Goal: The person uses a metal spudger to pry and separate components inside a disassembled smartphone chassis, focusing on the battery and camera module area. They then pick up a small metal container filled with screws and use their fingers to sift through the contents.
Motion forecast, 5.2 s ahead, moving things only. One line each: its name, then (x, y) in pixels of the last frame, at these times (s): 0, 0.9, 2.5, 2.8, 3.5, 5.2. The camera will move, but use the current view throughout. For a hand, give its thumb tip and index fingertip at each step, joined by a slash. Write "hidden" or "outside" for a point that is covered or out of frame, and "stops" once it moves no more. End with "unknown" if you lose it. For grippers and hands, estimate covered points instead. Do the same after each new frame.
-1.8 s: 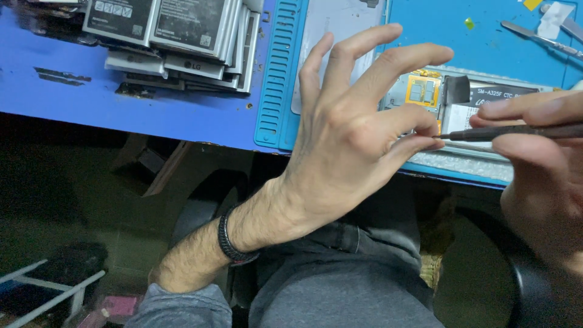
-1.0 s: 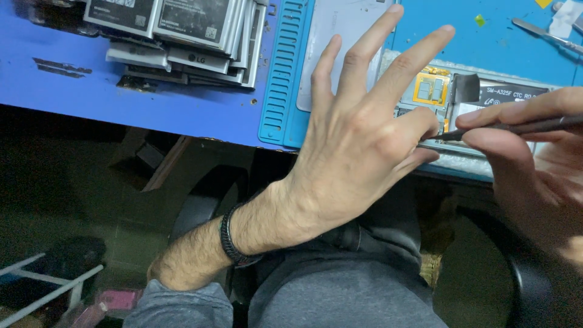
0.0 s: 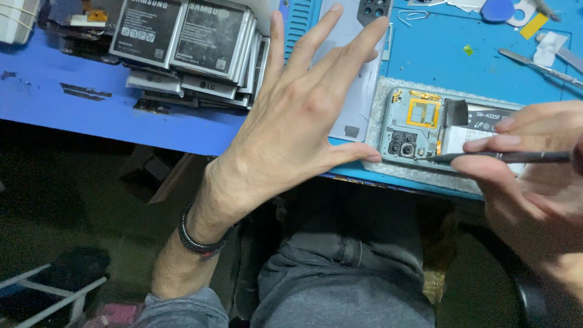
black precision screwdriver with silver cap: (510, 158) (501, 163) (574, 104) (545, 120) (526, 132) (505, 152)
left hand: (381, 165)/(376, 23) (338, 42)/(345, 75) (394, 85)/(396, 101) (445, 124)/(427, 128) (454, 130)/(432, 134) (417, 173)/(430, 110)
right hand: (467, 149)/(488, 145) (461, 173)/(505, 139) outside/(572, 35) outside outside/(558, 118) (522, 144)/(483, 154)

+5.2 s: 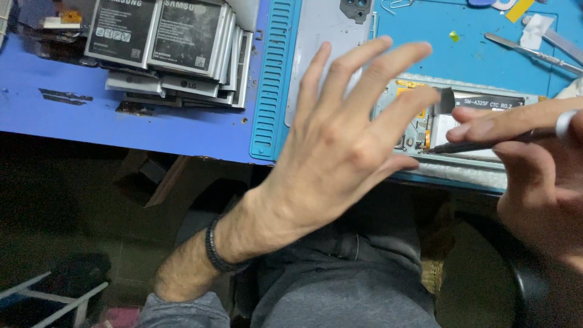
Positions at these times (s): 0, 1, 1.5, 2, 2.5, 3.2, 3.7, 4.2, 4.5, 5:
black precision screwdriver with silver cap: (499, 140) (495, 151) (488, 141) (486, 153) (485, 144) (550, 114) (555, 113) (556, 111) (552, 103) (487, 95)
left hand: (412, 165)/(421, 100) (411, 164)/(432, 33) (419, 164)/(432, 6) (417, 166)/(432, 16) (416, 163)/(433, 25) (349, 38)/(352, 14) (336, 24)/(347, 60) (360, 22)/(360, 54) (377, 71)/(374, 88) (364, 92)/(364, 115)
right hand: (516, 132)/(477, 143) (463, 150)/(457, 148) (466, 148)/(483, 118) (462, 163)/(515, 134) (446, 146)/(447, 141) (579, 90)/(554, 94) (555, 91)/(540, 100) (555, 88)/(531, 105) outside/(563, 80) (468, 73)/(461, 86)

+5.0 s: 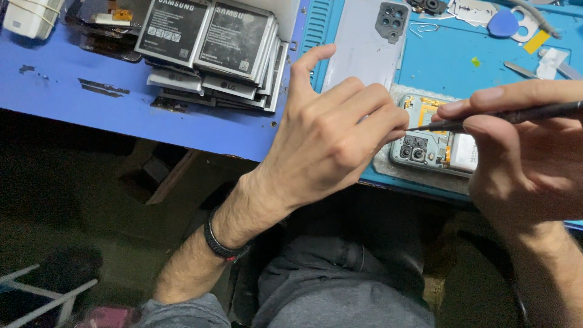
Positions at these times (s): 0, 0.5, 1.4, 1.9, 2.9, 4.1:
black precision screwdriver with silver cap: (506, 118) (504, 121) (471, 146) (454, 162) (454, 147) (461, 155)
left hand: (395, 106)/(391, 127) (409, 109)/(396, 125) (387, 120)/(386, 147) (403, 172)/(388, 113) (416, 178)/(408, 91) (432, 170)/(416, 92)
right hand: (490, 96)/(480, 108) (471, 98)/(487, 125) (427, 120)/(455, 139) (440, 174)/(498, 156) (449, 168)/(516, 127) (430, 163)/(506, 128)

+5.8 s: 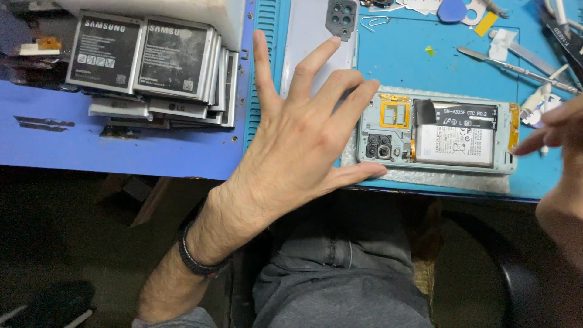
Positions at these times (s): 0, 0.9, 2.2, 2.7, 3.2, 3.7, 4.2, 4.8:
black precision screwdriver with silver cap: hidden (448, 202) (468, 193) (460, 191) (468, 197) (507, 176) (495, 177) (491, 178)
left hand: (383, 174)/(370, 83) (383, 173)/(367, 78) (381, 177)/(365, 81) (380, 177)/(365, 81) (382, 177)/(368, 83) (392, 179)/(385, 144) (419, 190)/(418, 144) (393, 173)/(414, 151)
right hand: (566, 115)/(557, 100) (453, 172)/(415, 160) (436, 177)/(411, 156) (428, 177)/(404, 159) (433, 167)/(407, 154) (479, 148)/(466, 125) (465, 149)/(451, 127) (469, 157)/(450, 128)

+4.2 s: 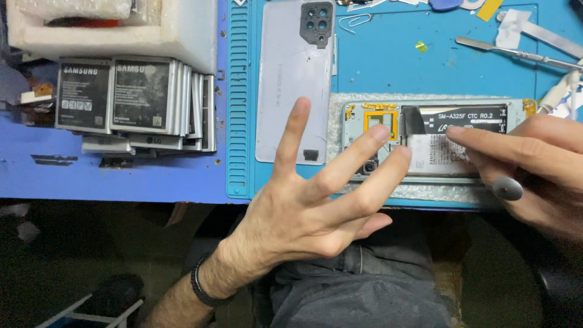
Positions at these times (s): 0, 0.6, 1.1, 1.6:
black precision screwdriver with silver cap: (507, 187) (502, 188) (499, 197) (498, 196)
left hand: (401, 213)/(401, 161) (382, 188)/(400, 168) (399, 203)/(402, 168) (388, 198)/(402, 172)
right hand: (471, 154)/(453, 130) (478, 162)/(453, 131) (478, 159)/(450, 138) (477, 169)/(449, 139)

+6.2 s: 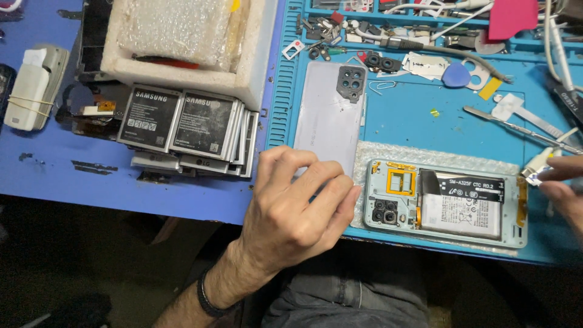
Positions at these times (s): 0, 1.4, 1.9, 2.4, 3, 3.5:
lavender phone back cover: (330, 123) (331, 130) (347, 136) (363, 141) (323, 144) (323, 144)
left hand: (355, 184)/(342, 191) (270, 175)/(278, 205) (286, 192)/(250, 215) (292, 209)/(268, 200) (356, 229)/(370, 225) (365, 206)/(364, 190)
right hand: (547, 183)/(547, 162) (404, 125)/(366, 119) unknown

